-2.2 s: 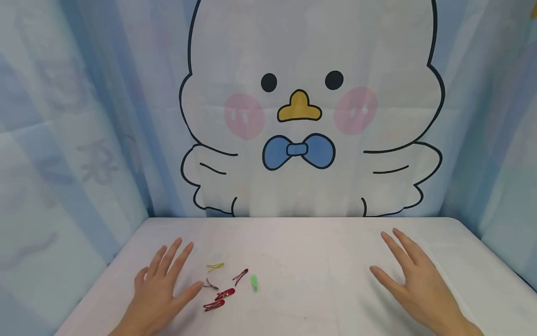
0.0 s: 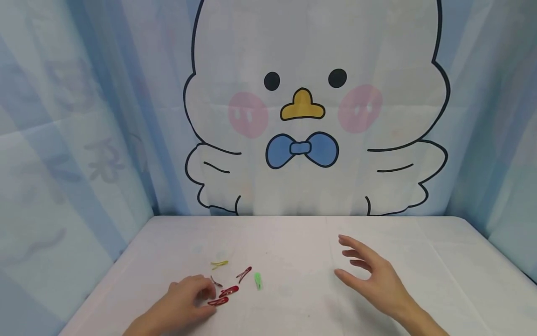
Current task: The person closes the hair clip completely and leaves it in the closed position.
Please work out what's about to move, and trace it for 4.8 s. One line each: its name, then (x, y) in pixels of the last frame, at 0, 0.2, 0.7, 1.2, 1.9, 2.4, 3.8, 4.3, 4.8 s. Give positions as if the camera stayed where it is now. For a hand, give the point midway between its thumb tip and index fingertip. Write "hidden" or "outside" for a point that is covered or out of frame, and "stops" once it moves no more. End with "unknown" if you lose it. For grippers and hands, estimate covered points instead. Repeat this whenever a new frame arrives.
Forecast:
red snap hair clip: (218, 301) (218, 302) (218, 301) (228, 297) (254, 279) (269, 279) (293, 260) (297, 261) (299, 261)
left hand: (218, 302) (218, 301) (218, 302) (227, 297) (254, 281) (267, 280) (289, 264) (292, 264) (295, 264)
right hand: (337, 251) (337, 249) (335, 248) (332, 248) (320, 254) (315, 258) (304, 259) stops

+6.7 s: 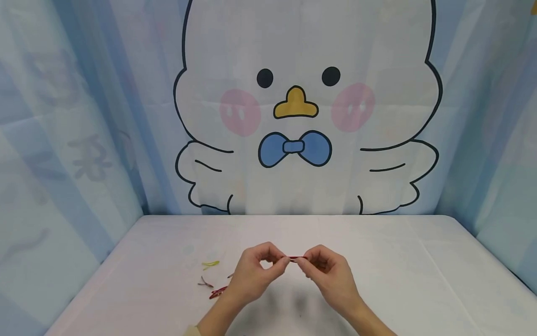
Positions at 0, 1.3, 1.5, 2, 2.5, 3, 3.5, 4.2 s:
red snap hair clip: (295, 259) (295, 258) (296, 259) (296, 261) (296, 261) (298, 258) (308, 255) (330, 252)
left hand: (290, 259) (289, 258) (288, 259) (289, 261) (289, 261) (275, 260) (259, 260) (256, 278)
right hand: (301, 260) (300, 260) (300, 260) (299, 262) (299, 262) (303, 261) (314, 257) (335, 253)

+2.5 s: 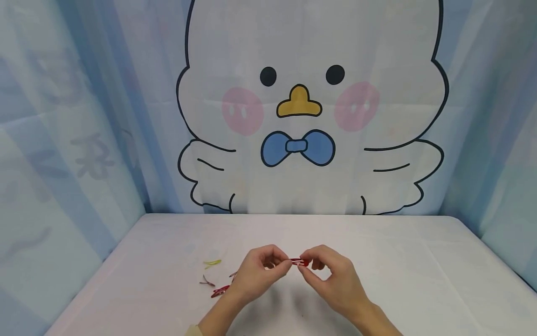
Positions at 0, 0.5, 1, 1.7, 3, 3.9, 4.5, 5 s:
red snap hair clip: (299, 261) (300, 259) (311, 255) (333, 252) (342, 250) (338, 259) (330, 259) (330, 259)
green snap hair clip: hidden hidden (251, 279) (251, 279) hidden (261, 266) (270, 257) (278, 248)
left hand: (292, 261) (278, 260) (261, 260) (258, 278) (254, 277) (260, 260) (267, 249) (272, 242)
right hand: (301, 263) (306, 261) (317, 257) (338, 253) (347, 252) (341, 260) (334, 259) (334, 259)

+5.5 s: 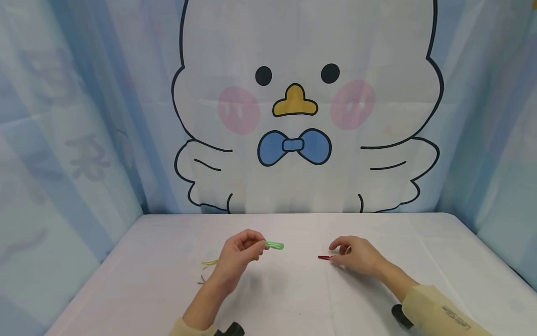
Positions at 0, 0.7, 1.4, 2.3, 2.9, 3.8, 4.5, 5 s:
green snap hair clip: (274, 245) (277, 246) (283, 249) (293, 253) (295, 251) (291, 255) stops
left hand: (267, 241) (269, 242) (275, 244) (285, 250) stops
right hand: (330, 254) (324, 237) (310, 240) (298, 252) (299, 251) (296, 255) stops

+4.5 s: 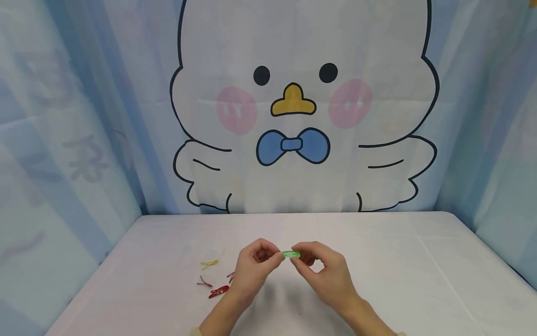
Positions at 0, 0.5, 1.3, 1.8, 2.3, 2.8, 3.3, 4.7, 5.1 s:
green snap hair clip: (290, 254) (293, 256) (301, 257) (317, 254) (327, 256) (330, 261) (330, 263) stops
left hand: (283, 251) (285, 252) (261, 252) (239, 256) (222, 261) (211, 271) (208, 279) (203, 281) (208, 276)
right hand: (294, 254) (296, 257) (306, 260) (322, 257) (331, 258) (334, 263) (332, 264) (334, 259) (335, 254)

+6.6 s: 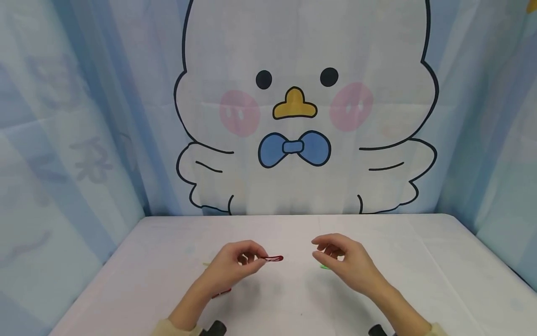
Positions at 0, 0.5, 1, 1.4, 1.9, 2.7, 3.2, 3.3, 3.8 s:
dark red snap hair clip: (274, 259) (285, 255) (290, 250) (292, 246) (292, 242) (294, 245) stops
left hand: (269, 258) (279, 255) (285, 250) (288, 246) stops
right hand: (314, 249) (302, 248) (296, 250) (298, 248) (299, 242) (300, 245) stops

